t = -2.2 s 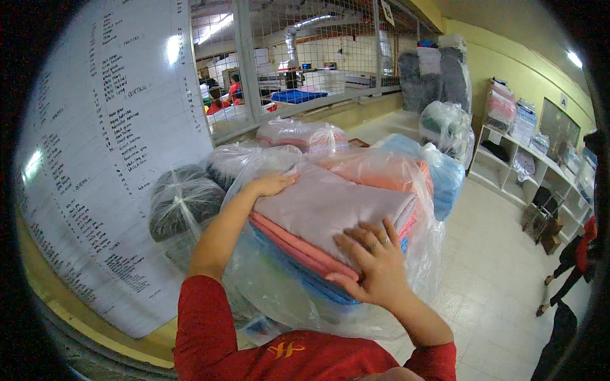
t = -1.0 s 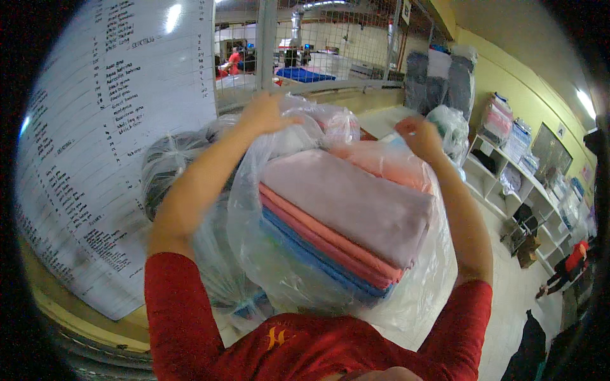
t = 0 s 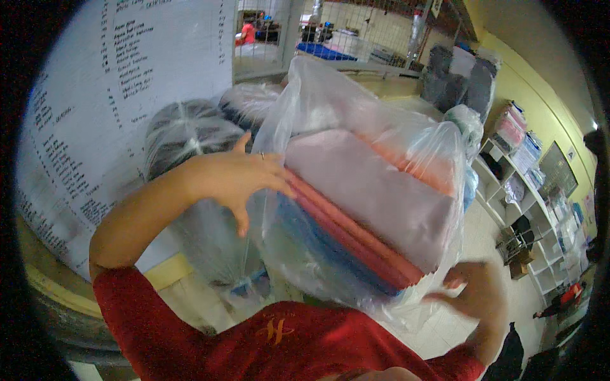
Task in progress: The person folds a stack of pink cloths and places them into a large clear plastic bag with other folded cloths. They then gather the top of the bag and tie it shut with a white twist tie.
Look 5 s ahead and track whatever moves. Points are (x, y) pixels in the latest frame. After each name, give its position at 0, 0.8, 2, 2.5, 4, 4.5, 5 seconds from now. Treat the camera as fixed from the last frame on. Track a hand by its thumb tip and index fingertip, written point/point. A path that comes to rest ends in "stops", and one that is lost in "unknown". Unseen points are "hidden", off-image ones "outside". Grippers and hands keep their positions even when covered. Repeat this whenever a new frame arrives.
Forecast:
large clear plastic bag: (357, 205) (354, 213) (370, 193) (412, 211) (383, 196) (377, 198) (382, 201)
left hand: (245, 223)/(291, 194) (291, 133)/(328, 105) (282, 36)/(280, 28) (355, 133)/(349, 118) (350, 131)/(347, 136) (362, 132)/(324, 119) (353, 124)/(335, 119)
right hand: (430, 298)/(448, 287) (553, 176)/(547, 176) (529, 170)/(525, 167) (474, 221)/(467, 211) (372, 121)/(364, 119) (356, 138)/(344, 125) (371, 141)/(361, 145)

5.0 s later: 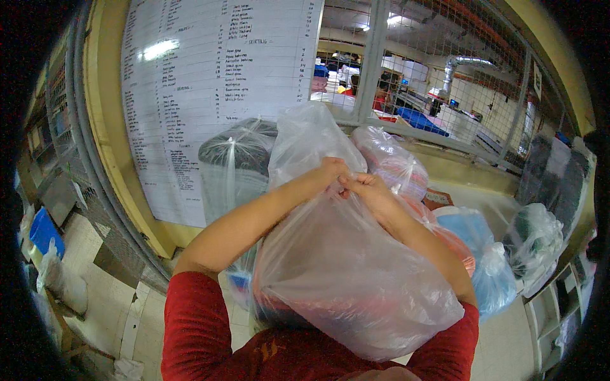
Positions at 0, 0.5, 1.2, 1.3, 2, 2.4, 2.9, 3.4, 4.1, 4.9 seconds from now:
left hand: (347, 168)/(345, 164) (349, 196)/(346, 196) (334, 169)/(335, 183) (340, 172)/(342, 188) (342, 186)/(326, 155) (337, 191)/(331, 152) (324, 180)/(340, 161) (324, 181)/(323, 175) (301, 206)/(310, 201) (302, 210)/(294, 217)
right hand: (343, 182)/(337, 185) (349, 179)/(342, 170) (354, 181)/(359, 180) (352, 181)/(349, 174) (350, 186)/(345, 187) (343, 178)/(341, 181) (351, 189)/(344, 187) (343, 194)/(340, 190) (355, 218)/(354, 213) (351, 227)/(347, 227)

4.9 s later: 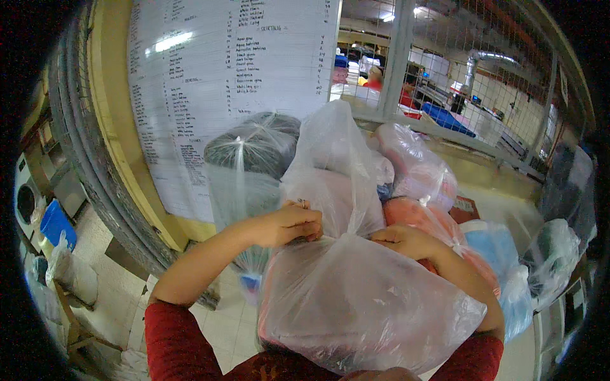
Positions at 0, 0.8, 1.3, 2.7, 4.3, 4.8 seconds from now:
left hand: (320, 229)/(310, 235) (341, 220)/(339, 219) (342, 232)/(343, 229) (346, 230)/(344, 233) (341, 232)/(349, 215) (340, 236)/(353, 210)
right hand: (375, 247)/(371, 246) (360, 231)/(356, 221) (362, 240)/(358, 232) (364, 220)/(359, 225) (354, 233)/(355, 235) (362, 239)/(353, 228)

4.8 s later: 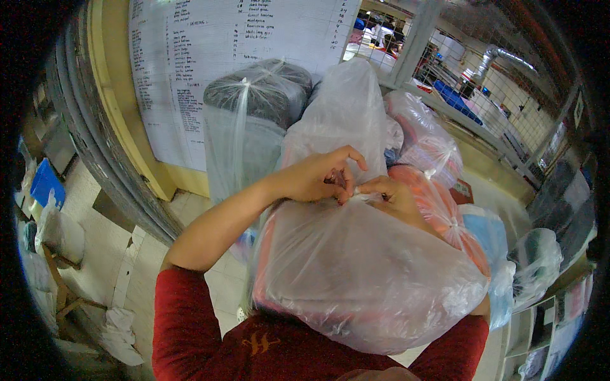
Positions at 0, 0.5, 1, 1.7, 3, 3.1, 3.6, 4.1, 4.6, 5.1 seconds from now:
large clear plastic bag: (357, 238) (359, 238) (359, 235) (358, 237) (345, 241) (345, 241) (346, 239) (353, 238) (351, 231) (328, 241)
left hand: (345, 196)/(362, 170) (345, 195)/(361, 170) (347, 196)/(359, 169) (349, 199)/(365, 148) (342, 191)/(364, 162) (335, 191)/(353, 171) (341, 187)/(349, 175) (340, 188)/(344, 177) (336, 189)/(336, 175) (246, 154)/(255, 136)
right hand: (366, 202)/(358, 189) (363, 201)/(365, 189) (355, 202)/(352, 193) (359, 200)/(355, 186) (351, 200)/(359, 180) (347, 201)/(353, 181) (352, 207)/(348, 198) (362, 214)/(356, 206) (355, 213)/(353, 212) (413, 197)/(400, 180)

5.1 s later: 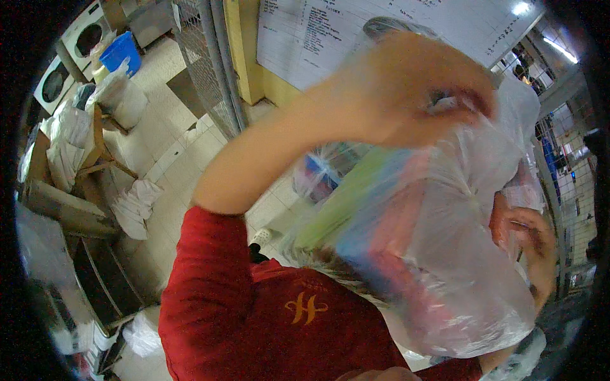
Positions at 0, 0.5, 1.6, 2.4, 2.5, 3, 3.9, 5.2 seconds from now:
large clear plastic bag: (424, 224) (412, 203) (412, 203) (402, 210) (403, 216) (415, 182) (423, 243) (429, 219)
left hand: (466, 120)/(482, 112) (219, 19)/(200, 0) (327, 5)/outside (332, 9)/(330, 2) (335, 8)/(333, 1) outside (452, 324)/(467, 323) (421, 292)/(440, 311)
right hand: (519, 234)/(516, 213) outside (468, 363)/outside (475, 356)/(504, 355) (486, 368)/(514, 364) (464, 346)/(504, 364) (504, 352)/(516, 365) (484, 280)/(502, 285)

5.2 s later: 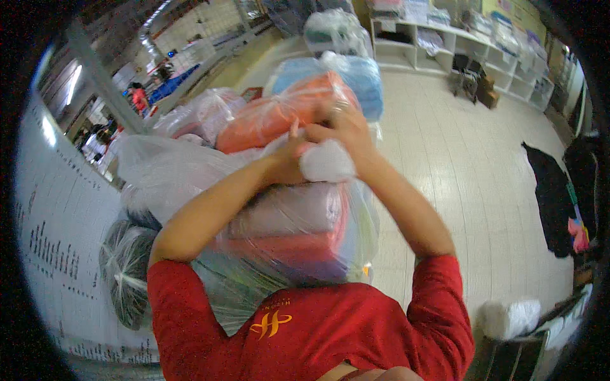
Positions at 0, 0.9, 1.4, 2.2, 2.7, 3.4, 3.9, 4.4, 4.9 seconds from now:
large clear plastic bag: (272, 210) (270, 209) (271, 213) (289, 212) (286, 213) (269, 210) (270, 213) (267, 213) (271, 208)
left hand: (335, 185)/(341, 156) (345, 148)/(349, 126) (325, 166)/(336, 146) (342, 157)/(345, 155) (353, 159)/(345, 163) (344, 156)/(351, 143) (353, 155)/(358, 148) (353, 158)/(359, 154) (346, 162)/(350, 156)
right hand: (302, 140)/(299, 118) (316, 142)/(315, 136) (304, 156)/(300, 145) (295, 140)/(306, 115) (267, 123)/(287, 85) (339, 136)/(374, 132) (323, 153)/(344, 154) (323, 157)/(346, 168) (358, 140)/(344, 122)

